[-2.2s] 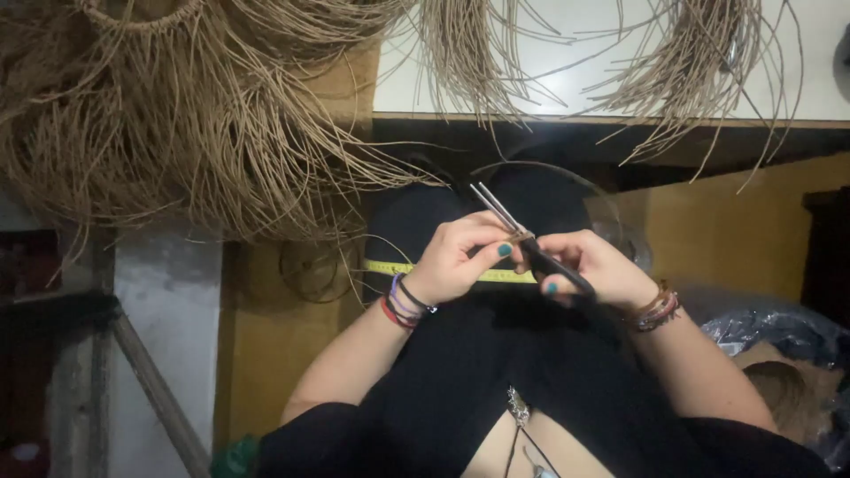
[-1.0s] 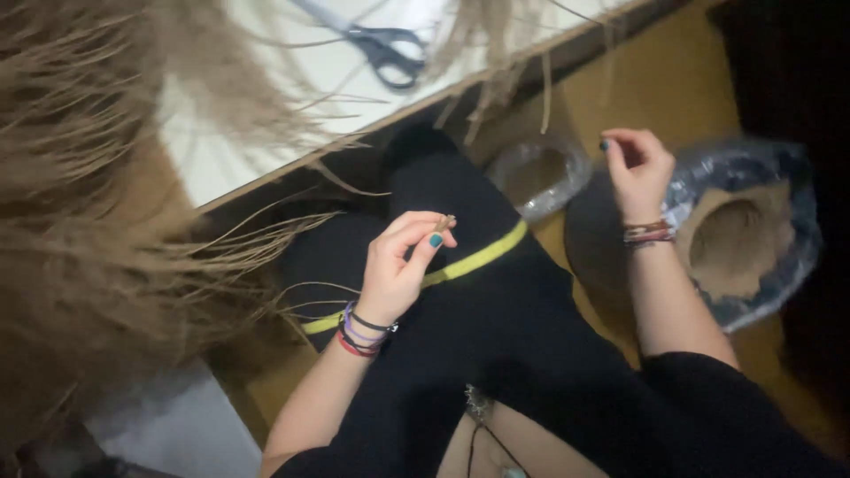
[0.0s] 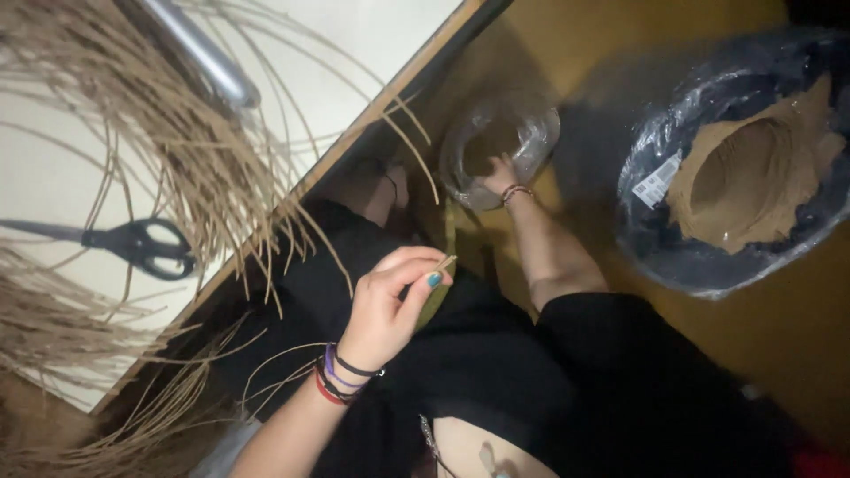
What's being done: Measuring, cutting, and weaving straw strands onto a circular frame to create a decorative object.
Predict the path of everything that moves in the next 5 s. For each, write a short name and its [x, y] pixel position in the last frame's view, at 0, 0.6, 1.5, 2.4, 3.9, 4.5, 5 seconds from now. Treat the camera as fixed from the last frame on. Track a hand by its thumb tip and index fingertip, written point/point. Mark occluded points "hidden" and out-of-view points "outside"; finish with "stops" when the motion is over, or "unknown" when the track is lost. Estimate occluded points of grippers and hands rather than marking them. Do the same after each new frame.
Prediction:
small bunch of straw strands: [444, 264] [448, 280] [340, 448] outside outside outside outside
left hand: [434, 272]/[450, 282] [442, 292]/[457, 303] [341, 462]/[368, 463] outside outside outside outside
right hand: [482, 181]/[488, 159] [482, 255]/[479, 247] [441, 370]/[429, 374] outside outside outside outside/[332, 464]

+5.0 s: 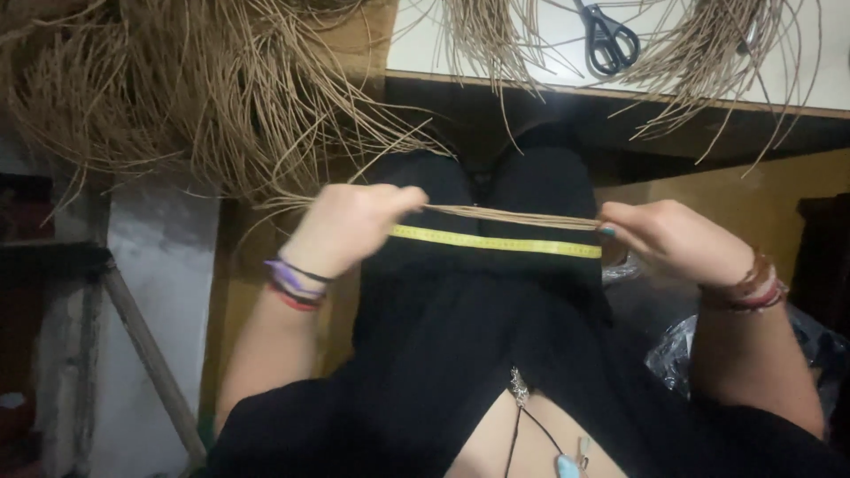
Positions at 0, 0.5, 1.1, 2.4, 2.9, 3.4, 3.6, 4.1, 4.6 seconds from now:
black-handled scissors: [599, 28] [599, 28] [599, 28] [554, 224] [552, 225] [616, 62] [610, 46] [617, 53] [617, 53]
small bunch of straw strands: [498, 215] [491, 216] [538, 212] [520, 195] [526, 209] [505, 195] [513, 200] [533, 171] [641, 148]
left hand: [394, 210]/[416, 200] [426, 218]/[417, 166] [526, 234]/[531, 196] [510, 198]/[514, 217] [518, 214]/[522, 239] [508, 205]/[531, 181] [514, 212]/[540, 185] [543, 163]/[560, 185] [486, 249]/[493, 236]
right hand: [607, 233]/[614, 236] [578, 230]/[584, 231] [560, 223]/[562, 215] [551, 261]/[537, 242] [559, 260]/[542, 254] [623, 104]/[647, 61] [625, 70]/[634, 61] [507, 240]/[518, 241] [698, 148]/[684, 146]

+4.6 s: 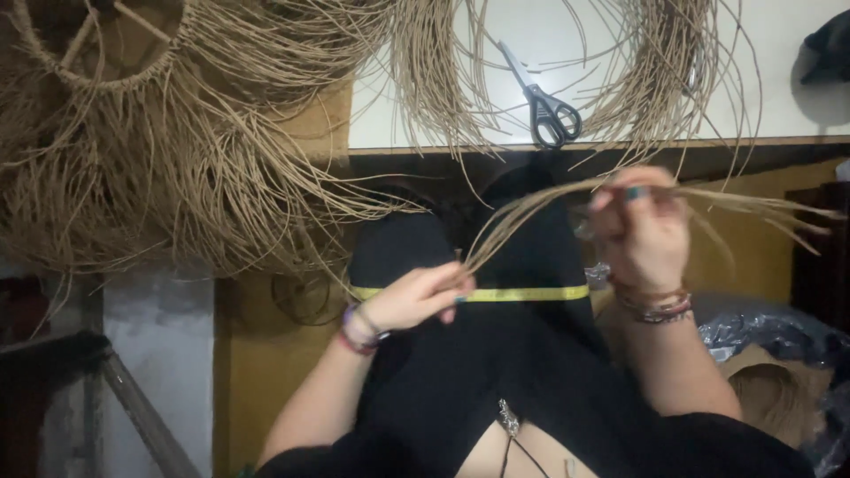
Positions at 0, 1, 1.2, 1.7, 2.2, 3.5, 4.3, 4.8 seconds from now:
yellow measuring tape: [481, 295] [481, 295] [481, 295] [481, 295] [485, 288] [489, 273] [494, 229] [476, 232]
long straw cord strand: hidden hidden [633, 145] [561, 197] [473, 245] [506, 231] [468, 242] [456, 242]
left hand: [458, 295]/[465, 280] outside outside [465, 250]/[472, 237] [477, 313]/[475, 302] [458, 299]/[458, 291] [457, 246]/[456, 225] [395, 220]/[395, 214]
right hand: [635, 183]/[622, 182] [642, 147]/[693, 63] [619, 171]/[658, 101] [596, 221]/[579, 203] [504, 265]/[495, 279] [535, 252]/[528, 246] [489, 260]/[484, 273] [514, 260]/[499, 242]

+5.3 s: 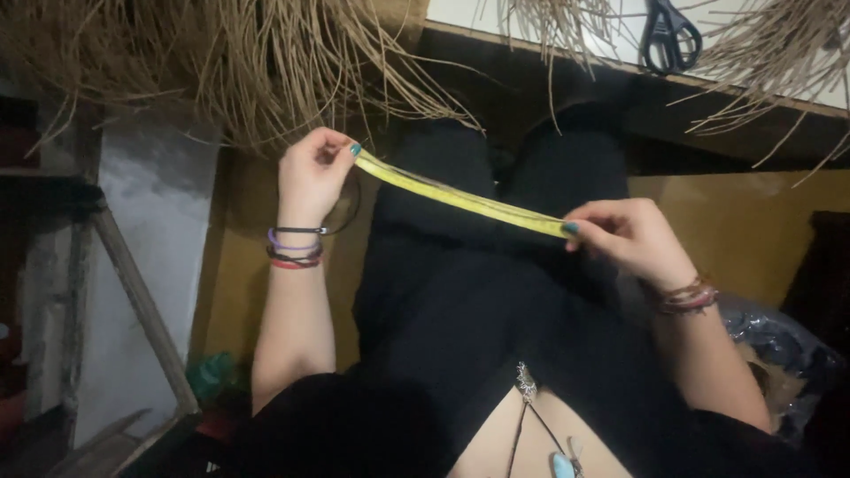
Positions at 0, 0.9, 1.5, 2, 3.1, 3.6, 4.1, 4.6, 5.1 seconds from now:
yellow measuring tape: [458, 199] [504, 229] [558, 260] [525, 249] [477, 232] [480, 225] [476, 234] [483, 230] [517, 249]
long straw cord strand: [458, 191] [506, 220] [571, 252] [532, 238] [607, 264] [604, 257] [608, 265] [615, 261] [599, 209]
left hand: [358, 151]/[353, 145] [373, 197]/[374, 197] [544, 255]/[539, 254] [408, 219]/[404, 229] [594, 260]/[587, 261] [599, 252]/[595, 252] [601, 261]/[602, 262] [601, 257]/[601, 256] [570, 206]/[577, 210]
right hand: [576, 228]/[566, 230] [652, 263]/[633, 258] [608, 265]/[594, 264] [666, 275]/[647, 273] [634, 274]/[624, 278] [611, 269]/[609, 265] [606, 272]/[616, 273] [629, 275]/[623, 266] [687, 119]/[697, 84]

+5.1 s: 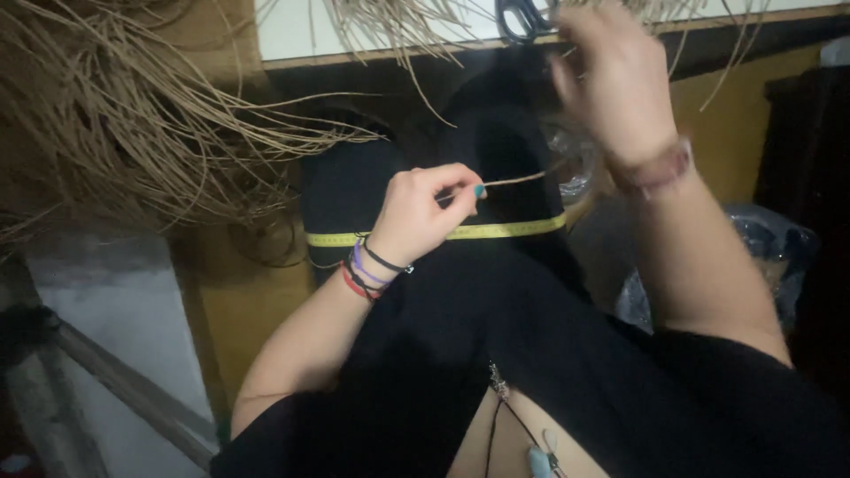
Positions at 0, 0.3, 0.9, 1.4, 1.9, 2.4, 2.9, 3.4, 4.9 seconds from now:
black-handled scissors: [522, 17] [521, 4] [538, 241] [486, 230] [487, 235] [543, 96] outside stops
long straw cord strand: [502, 183] [481, 174] [477, 170] [477, 199] [470, 212] [463, 187] [474, 217] [447, 158] [468, 208]
left hand: [471, 191]/[483, 191] [454, 187]/[458, 186] [457, 183]/[464, 188] [468, 208]/[472, 209] [469, 213]/[471, 227] [451, 209]/[451, 222] [465, 227]/[465, 243] [457, 169]/[458, 162] [277, 152]/[212, 117]
right hand: [564, 57]/[556, 20] [538, 22]/[558, 13] [555, 292]/[530, 244] [481, 275]/[484, 227] [487, 277]/[490, 248] [542, 164]/[536, 93] [504, 78]/[488, 73] [483, 185]/[466, 187] [551, 219]/[542, 225]

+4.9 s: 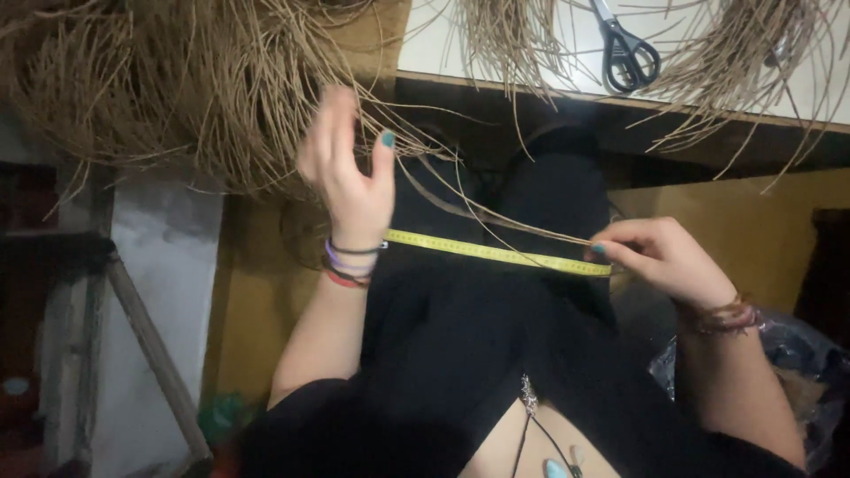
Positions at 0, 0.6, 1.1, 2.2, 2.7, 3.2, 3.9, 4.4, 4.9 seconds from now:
black-handled scissors: [618, 40] [618, 40] [618, 40] [618, 40] [628, 40] [672, 144] [571, 223] [587, 212] [632, 33]
long straw cord strand: [525, 227] [521, 233] [523, 242] [551, 218] [519, 173] [509, 165] [529, 218] [539, 225] [531, 219]
left hand: [385, 133]/[349, 90] [446, 233]/[451, 236] [518, 263]/[522, 184] [543, 219]/[538, 223] [492, 190]/[505, 203] [487, 181]/[502, 187] [517, 227]/[516, 235] [524, 234]/[529, 253] [510, 233]/[520, 244]
right hand: [602, 251]/[591, 256] [614, 249]/[605, 245] [561, 246]/[561, 249] [570, 226]/[565, 221] [637, 67]/[656, 53] [659, 204]/[645, 165] [560, 283]/[553, 239] [567, 270]/[566, 242] [641, 66]/[652, 56]

